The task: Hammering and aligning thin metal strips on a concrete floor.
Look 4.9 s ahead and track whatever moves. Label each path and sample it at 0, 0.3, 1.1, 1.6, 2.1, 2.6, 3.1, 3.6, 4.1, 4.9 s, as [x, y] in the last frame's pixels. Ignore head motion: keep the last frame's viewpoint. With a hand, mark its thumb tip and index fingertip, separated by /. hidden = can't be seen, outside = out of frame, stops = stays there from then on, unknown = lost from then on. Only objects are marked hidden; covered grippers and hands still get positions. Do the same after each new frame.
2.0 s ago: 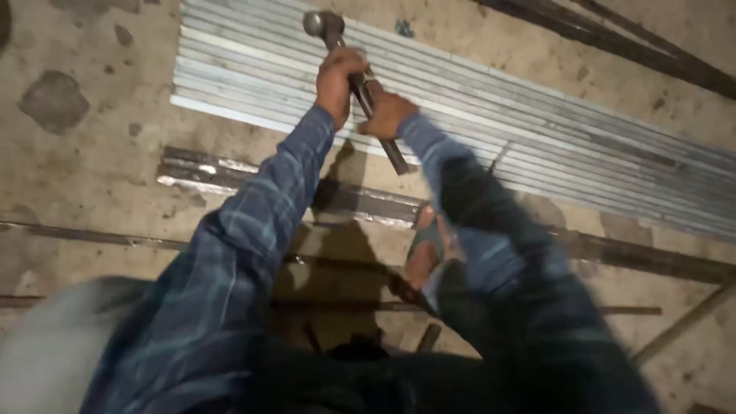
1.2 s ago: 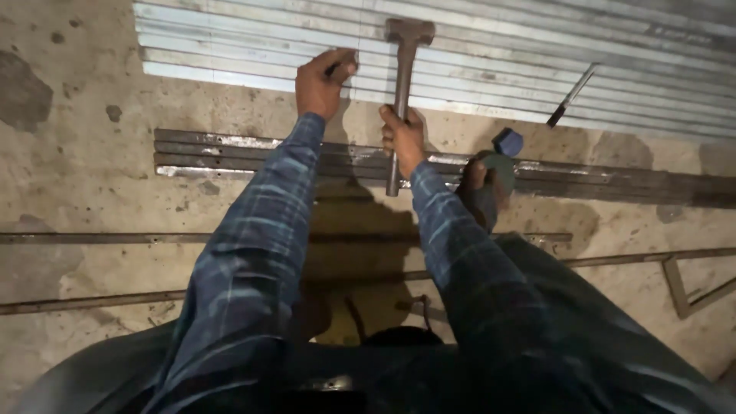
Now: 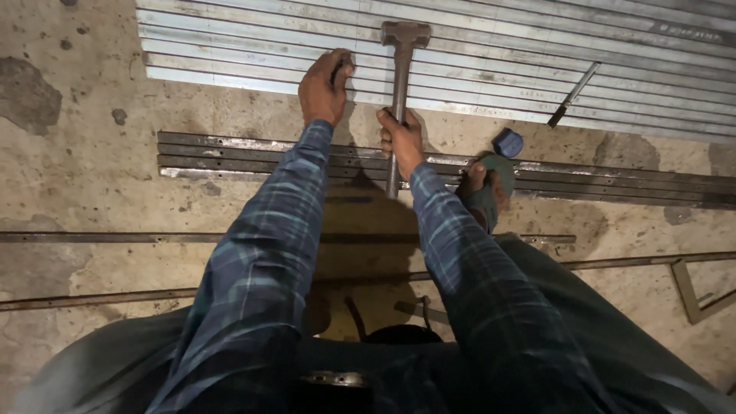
small steel sledgehammer: [401, 79] [400, 81] [401, 95] [402, 110] [406, 109] [404, 108] [402, 109] [403, 104] [408, 87] [404, 112]
short dark metal punch: [337, 71] [337, 71] [339, 66] [311, 65] [330, 72] [332, 69] [332, 69] [337, 71] [349, 68] [328, 69]
left hand: [349, 66]/[346, 51] [348, 67]/[346, 52] [343, 65]/[344, 52] [323, 60]/[322, 51] [345, 70]/[340, 59] [343, 69]/[335, 57] [344, 68]/[340, 60] [345, 68]/[342, 59] [342, 75]/[351, 54] [343, 69]/[339, 57]
right hand: [378, 112]/[383, 114] [378, 113]/[381, 116] [384, 134]/[407, 118] [392, 133]/[387, 148] [396, 126]/[391, 146] [393, 125]/[389, 145] [391, 126]/[386, 146] [407, 113]/[383, 127] [392, 116]/[415, 99] [398, 124]/[390, 145]

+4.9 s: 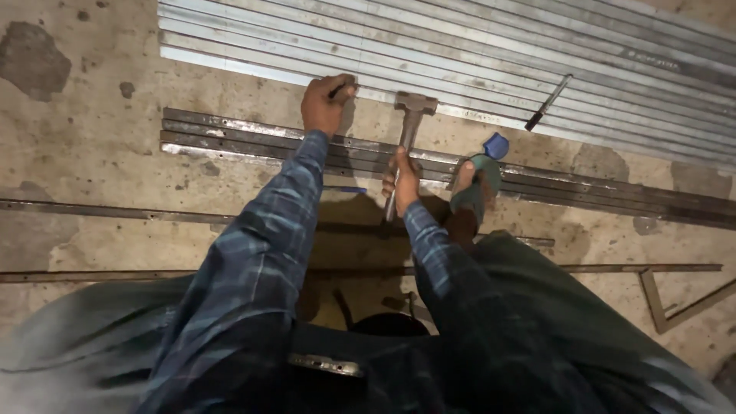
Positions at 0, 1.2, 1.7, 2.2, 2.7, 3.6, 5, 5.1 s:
small steel sledgehammer: [408, 136] [408, 137] [391, 121] [395, 118] [433, 74] [598, 143] [486, 154] [489, 155]
short dark metal punch: [338, 90] [341, 94] [348, 95] [342, 86] [291, 69] [445, 117] [437, 139] [442, 143]
left hand: [353, 90]/[350, 79] [352, 92]/[350, 81] [348, 96]/[351, 87] [343, 86]/[347, 77] [307, 73]/[307, 63] [441, 112]/[440, 111] [448, 144]/[450, 131] [449, 145]/[451, 134]
right hand: [402, 147]/[393, 166] [401, 148]/[391, 168] [385, 147]/[393, 147] [385, 137]/[383, 146] [424, 96]/[434, 107] [608, 164]/[628, 151] [493, 164]/[469, 170] [495, 163]/[469, 170]

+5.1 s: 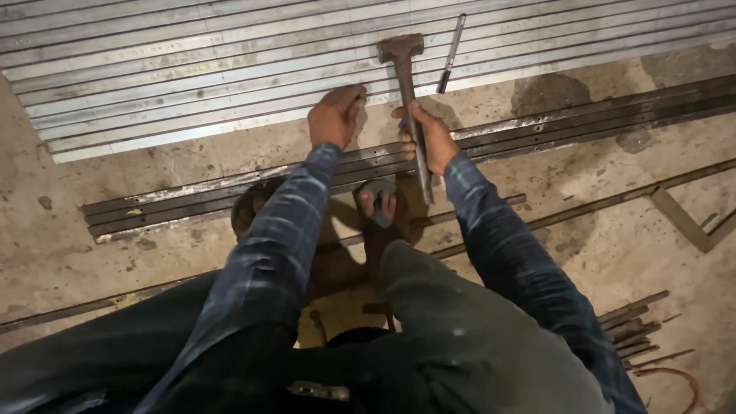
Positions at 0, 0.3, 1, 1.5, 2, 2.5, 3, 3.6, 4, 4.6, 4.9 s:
small steel sledgehammer: [407, 94] [411, 121] [407, 155] [406, 164] [405, 162] [405, 162] [409, 158] [421, 143] [400, 164] stops
short dark metal punch: [355, 102] [368, 103] [343, 104] [351, 87] [354, 93] [354, 92] [363, 103] [343, 86] stops
left hand: [362, 101]/[361, 90] [363, 107]/[367, 95] [356, 97]/[354, 89] [366, 88]/[363, 75] [366, 91]/[364, 79] [366, 91]/[363, 78] [366, 101]/[367, 94] [356, 84]/[353, 74] [367, 88]/[367, 77] [363, 83]/[356, 70] [362, 83]/[357, 70]
right hand: [415, 101]/[396, 118] [408, 148]/[412, 145] [406, 179]/[410, 182] [412, 180]/[404, 196] [411, 176]/[402, 196] [410, 178]/[401, 196] [409, 176]/[409, 182] [416, 164]/[413, 176] [405, 179]/[396, 196] stops

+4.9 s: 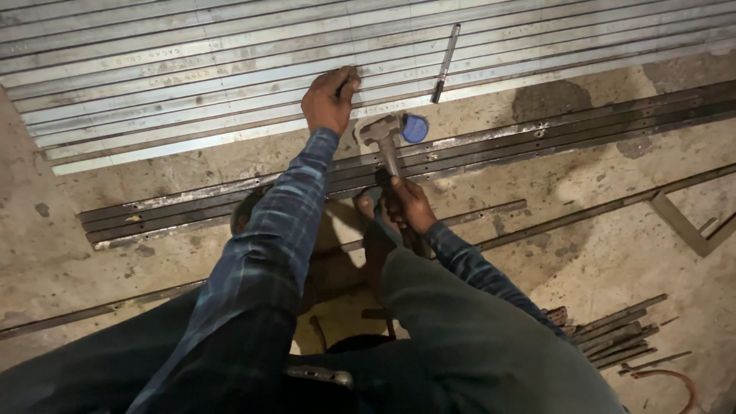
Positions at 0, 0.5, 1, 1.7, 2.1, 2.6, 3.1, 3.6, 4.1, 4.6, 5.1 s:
small steel sledgehammer: [391, 163] [400, 154] [413, 110] [409, 122] [410, 122] [409, 125] [410, 126] [429, 116] [423, 114] [417, 112] [404, 148]
short dark metal punch: [343, 85] [360, 91] [362, 73] [338, 75] [339, 75] [349, 80] [362, 90] [346, 78] [347, 77] [358, 71] [326, 73]
left hand: [356, 83]/[351, 70] [360, 90]/[361, 79] [360, 87]/[360, 75] [355, 70]/[351, 54] [358, 73]/[354, 57] [358, 78]/[357, 65] [358, 92]/[363, 75] [356, 76]/[356, 61] [356, 78]/[354, 65] [358, 86]/[361, 63] [341, 68]/[340, 58]
right hand: [396, 175]/[388, 195] [398, 174]/[399, 179] [406, 137]/[409, 141] [414, 136]/[402, 155] [413, 135]/[402, 155] [410, 139]/[401, 154] [412, 147]/[428, 131] [421, 140]/[420, 148] [418, 138]/[416, 145] [405, 136]/[422, 121] [407, 171]/[401, 179]

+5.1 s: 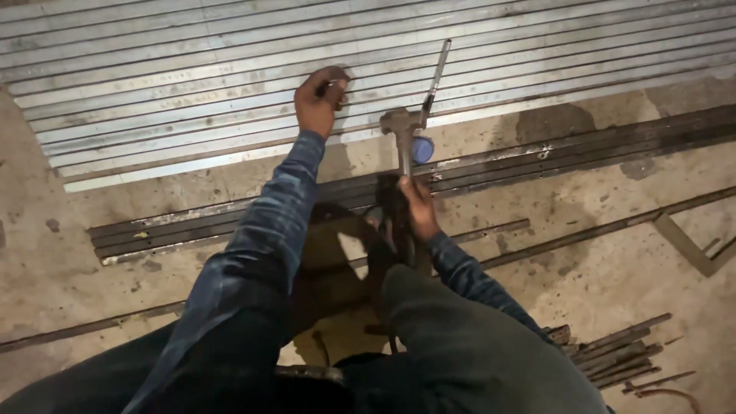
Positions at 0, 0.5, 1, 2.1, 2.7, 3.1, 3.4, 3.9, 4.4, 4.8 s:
small steel sledgehammer: [405, 158] [398, 158] [398, 160] [403, 147] [401, 148] [403, 151] [401, 148] [407, 111] [408, 145] [408, 142]
short dark metal punch: [327, 86] [338, 81] [343, 83] [336, 80] [340, 77] [344, 79] [349, 92] [354, 87] [341, 76] [338, 66]
left hand: [341, 81]/[340, 71] [356, 78]/[352, 65] [355, 78]/[349, 65] [355, 78]/[349, 62] [352, 77]/[346, 62] [355, 78]/[345, 64] [358, 86]/[352, 72] [360, 87]/[357, 70] [359, 73]/[351, 58] [356, 62]/[351, 51]
right hand: [408, 180]/[403, 188] [404, 176]/[390, 189] [401, 179]/[392, 190] [400, 171]/[396, 180] [399, 169]/[394, 178] [401, 171]/[393, 176] [401, 173]/[401, 175] [403, 139]/[413, 138] [406, 169]/[405, 170] [405, 166]/[402, 167]

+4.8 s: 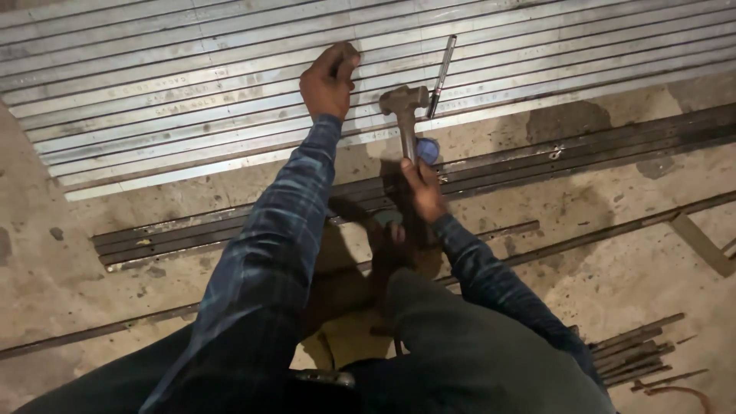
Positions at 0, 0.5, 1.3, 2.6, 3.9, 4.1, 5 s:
small steel sledgehammer: [408, 138] [404, 140] [407, 130] [419, 135] [442, 98] [420, 92] [419, 134]
short dark metal punch: [338, 62] [338, 67] [350, 77] [345, 60] [368, 62] [360, 66] [341, 50]
left hand: [356, 58]/[350, 47] [349, 61]/[343, 50] [355, 66]/[350, 54] [365, 57]/[360, 42] [369, 59]/[369, 47] [364, 61]/[364, 45] [358, 48]/[350, 32]
right hand: [406, 162]/[403, 163] [402, 163]/[402, 169] [406, 157]/[406, 167] [414, 162]/[412, 159] [426, 124]/[444, 107] [414, 122]/[426, 126] [415, 163]/[412, 161]

